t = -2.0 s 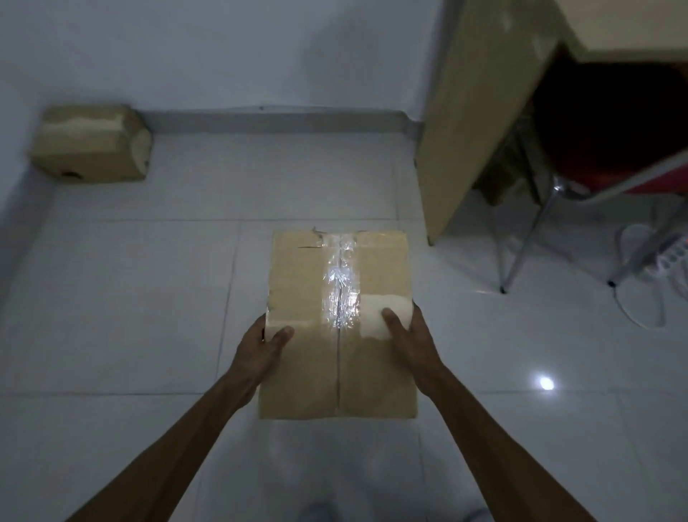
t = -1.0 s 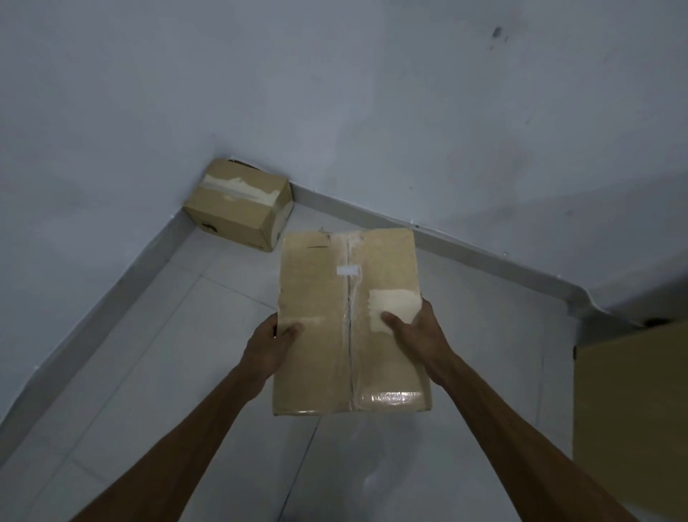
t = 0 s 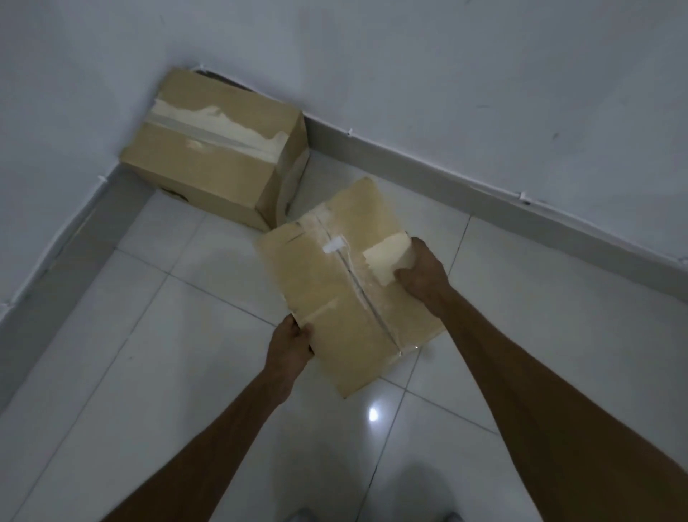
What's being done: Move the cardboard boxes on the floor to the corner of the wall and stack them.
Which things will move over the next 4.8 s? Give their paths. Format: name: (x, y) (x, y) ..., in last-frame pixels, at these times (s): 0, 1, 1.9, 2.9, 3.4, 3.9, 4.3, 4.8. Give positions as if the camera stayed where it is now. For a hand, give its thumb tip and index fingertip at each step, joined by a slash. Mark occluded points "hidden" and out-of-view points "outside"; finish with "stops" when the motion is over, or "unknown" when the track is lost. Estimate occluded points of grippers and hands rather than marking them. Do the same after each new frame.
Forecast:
cardboard box with square torn patch: (351, 282) (368, 244) (348, 198) (362, 222) stops
left hand: (310, 322)/(315, 313) (347, 303)/(344, 297) (308, 234)/(313, 234) (664, 464)/(605, 317) unknown
right hand: (399, 272)/(409, 240) (409, 288)/(429, 279) (403, 247)/(424, 218) outside unknown

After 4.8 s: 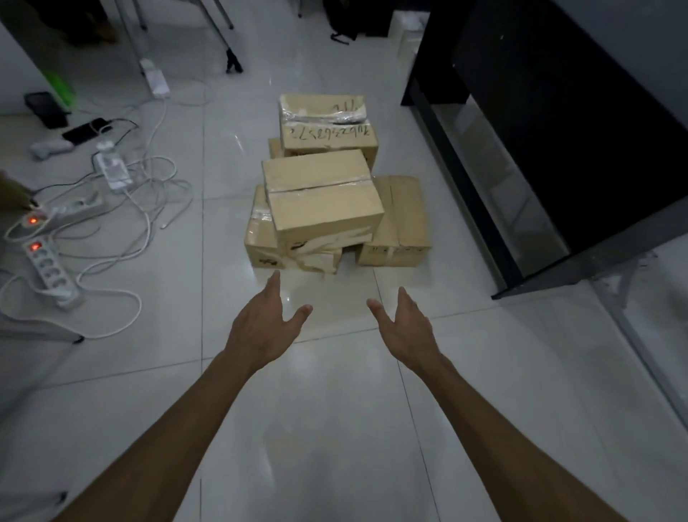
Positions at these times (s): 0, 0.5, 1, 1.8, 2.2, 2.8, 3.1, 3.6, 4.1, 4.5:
wide cardboard box with clear tape: (321, 197) (321, 193) (317, 206) (257, 260) (174, 405) outside outside hidden hidden hidden
left hand: (310, 302)/(274, 266) (296, 194)/(268, 188) (294, 194)/(273, 196) (222, 275)/(195, 285) (121, 499)/outside outside unknown
right hand: (370, 298)/(402, 284) (361, 182)/(374, 193) (351, 186)/(365, 182) (291, 233)/(303, 217) (202, 367)/(209, 327) outside unknown

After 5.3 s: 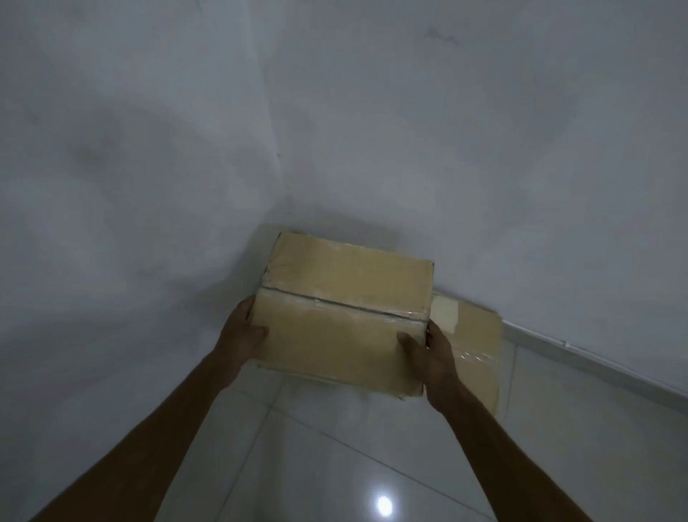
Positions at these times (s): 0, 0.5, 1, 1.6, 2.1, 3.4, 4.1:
wide cardboard box with clear tape: (344, 310) (342, 295) (326, 282) (320, 274) stops
left hand: (269, 333)/(268, 302) (264, 304)/(256, 295) (249, 300)/(250, 304) (300, 329)/(297, 324) outside/(567, 459) unknown
right hand: (401, 332)/(412, 317) (388, 313)/(404, 311) (372, 303)/(379, 305) (417, 340)/(437, 333) outside unknown

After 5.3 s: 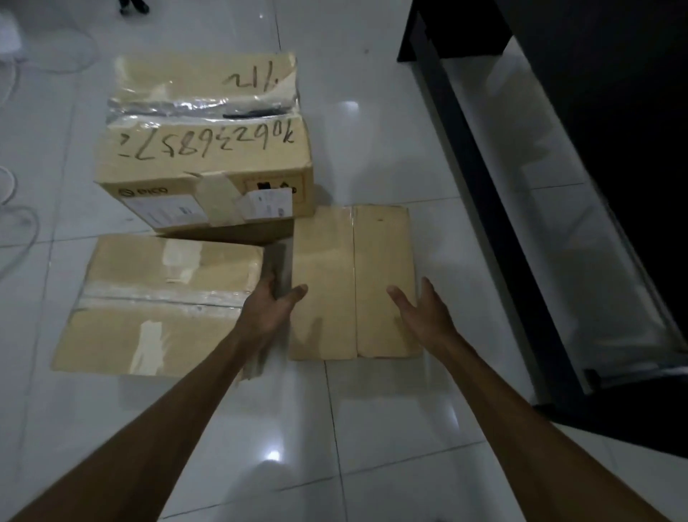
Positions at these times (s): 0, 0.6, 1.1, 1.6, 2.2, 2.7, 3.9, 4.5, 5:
plain narrow cardboard box: (354, 282) (359, 303) (358, 384) outside hidden hidden hidden hidden hidden
left hand: (309, 282)/(287, 277) (339, 326)/(312, 311) (336, 436)/(294, 416) outside unknown
right hand: (391, 283)/(422, 274) (400, 311)/(411, 303) (411, 384)/(414, 361) outside/(380, 491) unknown

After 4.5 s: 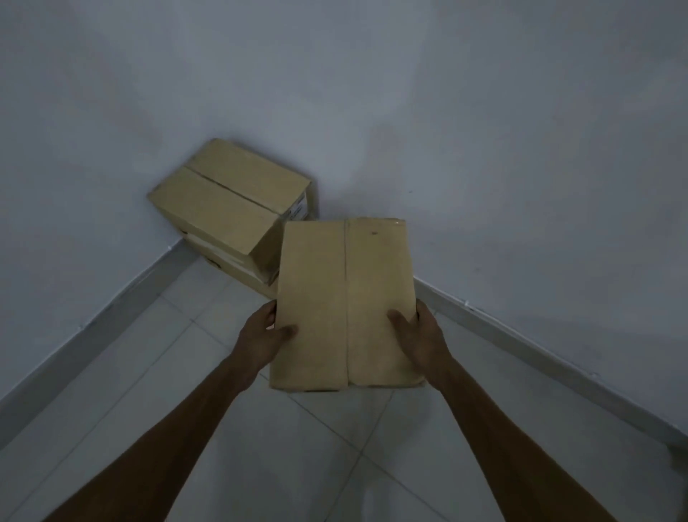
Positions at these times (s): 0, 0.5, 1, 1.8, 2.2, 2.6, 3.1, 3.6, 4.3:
plain narrow cardboard box: (347, 303) (339, 286) (341, 287) (336, 257) (337, 254) (335, 257) (335, 257) hidden hidden
left hand: (299, 324)/(286, 300) (293, 310)/(288, 291) (296, 313)/(287, 308) (321, 303)/(306, 295) (310, 290)/(319, 288) (318, 288)/(316, 294) (468, 438)/(437, 379) outside unknown
right hand: (391, 304)/(403, 296) (377, 285)/(388, 279) (389, 321)/(427, 340) (384, 295)/(412, 274) (393, 286)/(402, 271) (389, 303)/(415, 295) (518, 493)/(571, 489) outside unknown

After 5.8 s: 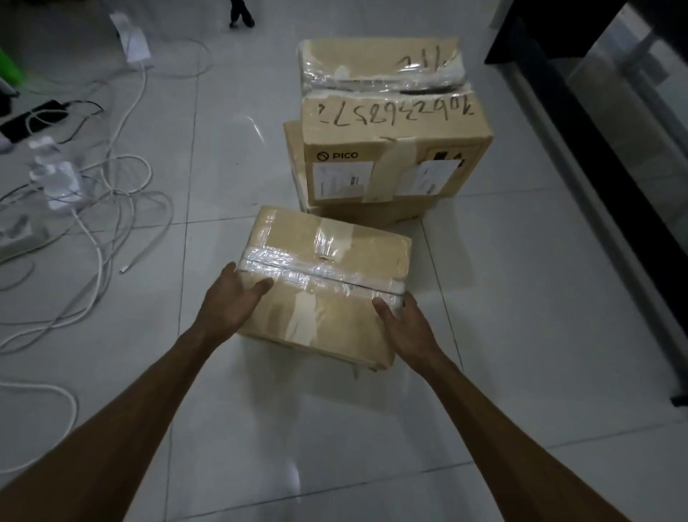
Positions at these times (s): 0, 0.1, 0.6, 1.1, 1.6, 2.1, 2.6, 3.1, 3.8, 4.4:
taped cardboard box with two torn strips: (324, 285) (325, 285) (317, 301) (296, 306) (179, 481) hidden hidden hidden hidden hidden
left hand: (270, 277)/(250, 271) (272, 277)/(252, 272) (247, 310)/(221, 296) (159, 372)/(119, 351) outside unknown
right hand: (377, 296)/(393, 287) (373, 293)/(394, 284) (377, 303)/(398, 288) (392, 291)/(412, 262) outside/(275, 396) unknown

